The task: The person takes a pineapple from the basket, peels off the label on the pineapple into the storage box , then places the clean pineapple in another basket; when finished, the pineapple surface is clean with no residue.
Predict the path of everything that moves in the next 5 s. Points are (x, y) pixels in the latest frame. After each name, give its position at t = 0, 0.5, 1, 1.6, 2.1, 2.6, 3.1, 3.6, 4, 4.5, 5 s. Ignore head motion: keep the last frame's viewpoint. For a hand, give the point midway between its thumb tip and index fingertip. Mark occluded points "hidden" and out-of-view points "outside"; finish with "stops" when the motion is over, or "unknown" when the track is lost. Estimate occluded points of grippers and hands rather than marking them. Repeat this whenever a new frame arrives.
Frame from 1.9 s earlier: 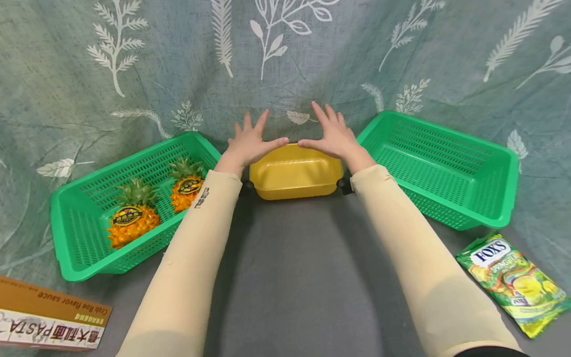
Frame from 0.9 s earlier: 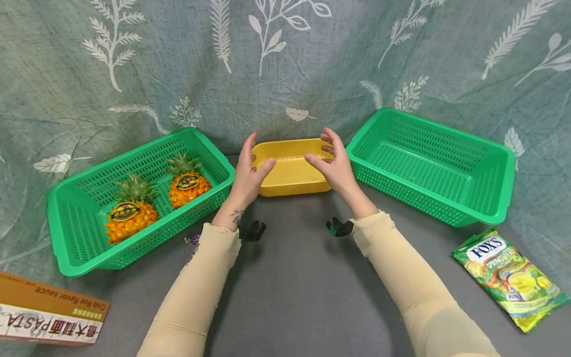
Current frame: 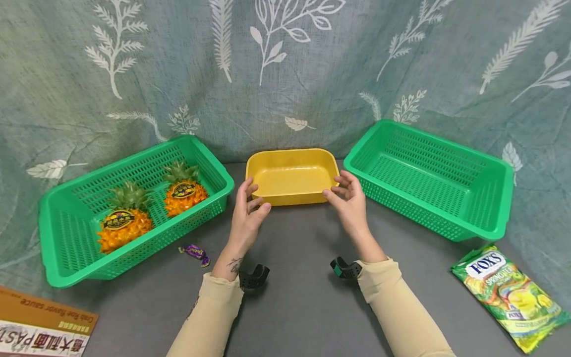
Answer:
left hand: (251, 189) (244, 188) (236, 185) (225, 182) (197, 178) (156, 175) (144, 168) (172, 179) (177, 186) stops
right hand: (320, 181) (331, 184) (344, 187) (362, 186) (368, 187) stops

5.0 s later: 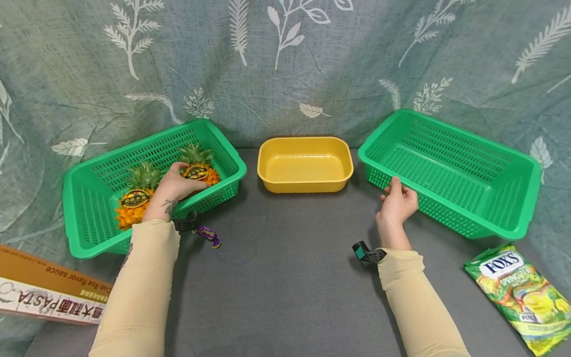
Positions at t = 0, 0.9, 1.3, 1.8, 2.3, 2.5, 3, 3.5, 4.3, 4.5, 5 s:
small orange pineapple: (199, 172) (192, 162) (199, 147) (260, 174) (297, 229) (305, 242) (304, 245) stops
oval pineapple label sticker: (195, 173) (183, 157) (188, 147) (241, 178) (278, 234) (285, 244) (289, 245) stops
left hand: (191, 172) (179, 158) (186, 148) (236, 177) (271, 232) (276, 243) stops
right hand: (383, 180) (382, 180) (382, 180) (383, 179) (383, 179) (383, 179) (384, 179) (383, 178) (339, 186) (322, 203) (313, 228)

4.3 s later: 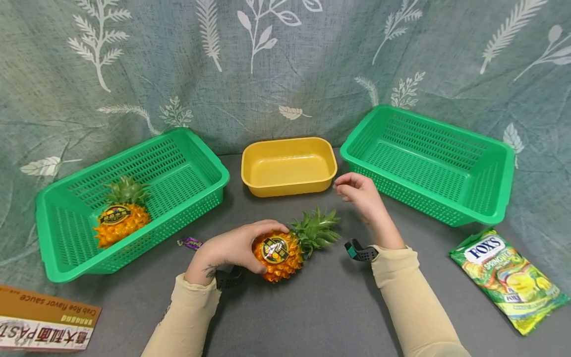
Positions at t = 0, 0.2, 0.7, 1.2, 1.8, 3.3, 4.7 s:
small orange pineapple: (287, 250) (288, 250) (288, 251) (287, 250) (285, 248) (291, 210) (286, 212)
oval pineapple label sticker: (275, 250) (276, 250) (277, 251) (276, 250) (275, 247) (279, 203) (277, 203)
left hand: (265, 248) (266, 249) (267, 248) (254, 244) (256, 249) (261, 205) (260, 205)
right hand: (323, 186) (307, 205) (300, 230) (301, 233) (300, 229) (316, 194) (267, 193)

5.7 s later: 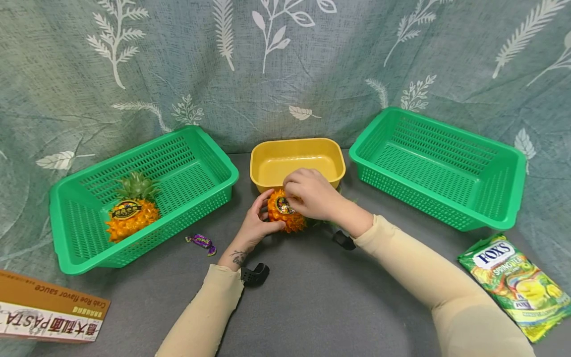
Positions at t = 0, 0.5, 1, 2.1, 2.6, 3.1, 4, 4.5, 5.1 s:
small orange pineapple: (292, 213) (289, 212) (299, 210) (300, 210) (291, 210) (297, 211) (297, 215) (299, 216) (316, 235)
oval pineapple label sticker: (285, 205) (291, 208) (315, 148) (327, 177) stops
left hand: (269, 205) (268, 205) (269, 205) (269, 205) (269, 204) (253, 195) (218, 191) (212, 190) (211, 189)
right hand: (279, 196) (288, 210) (309, 155) (293, 161) (270, 208) (268, 212) (267, 217) (268, 221) (301, 248)

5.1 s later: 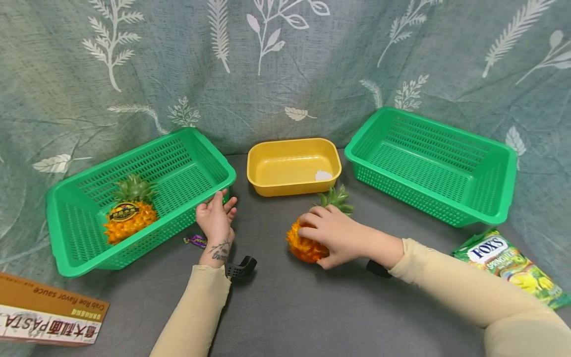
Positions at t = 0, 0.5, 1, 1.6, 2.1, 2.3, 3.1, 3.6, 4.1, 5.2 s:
small orange pineapple: (313, 234) (343, 237) (341, 236) (340, 236) (340, 236) (340, 236) (344, 241) (375, 205) (455, 144) (444, 182)
right hand: (298, 247) (341, 254) (342, 217) (335, 233) (332, 235) (331, 235) (337, 241) (368, 206) (440, 141) (428, 166)

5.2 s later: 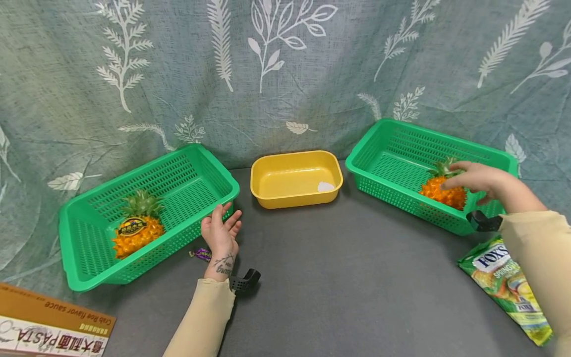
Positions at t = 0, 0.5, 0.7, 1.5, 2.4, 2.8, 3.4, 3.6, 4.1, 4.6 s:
left hand: (211, 207) (211, 206) (210, 206) (211, 206) (222, 205) (199, 197) (116, 198) (113, 205) (126, 218) (130, 227)
right hand: (427, 175) (383, 150) (363, 160) (352, 184) (365, 184) stops

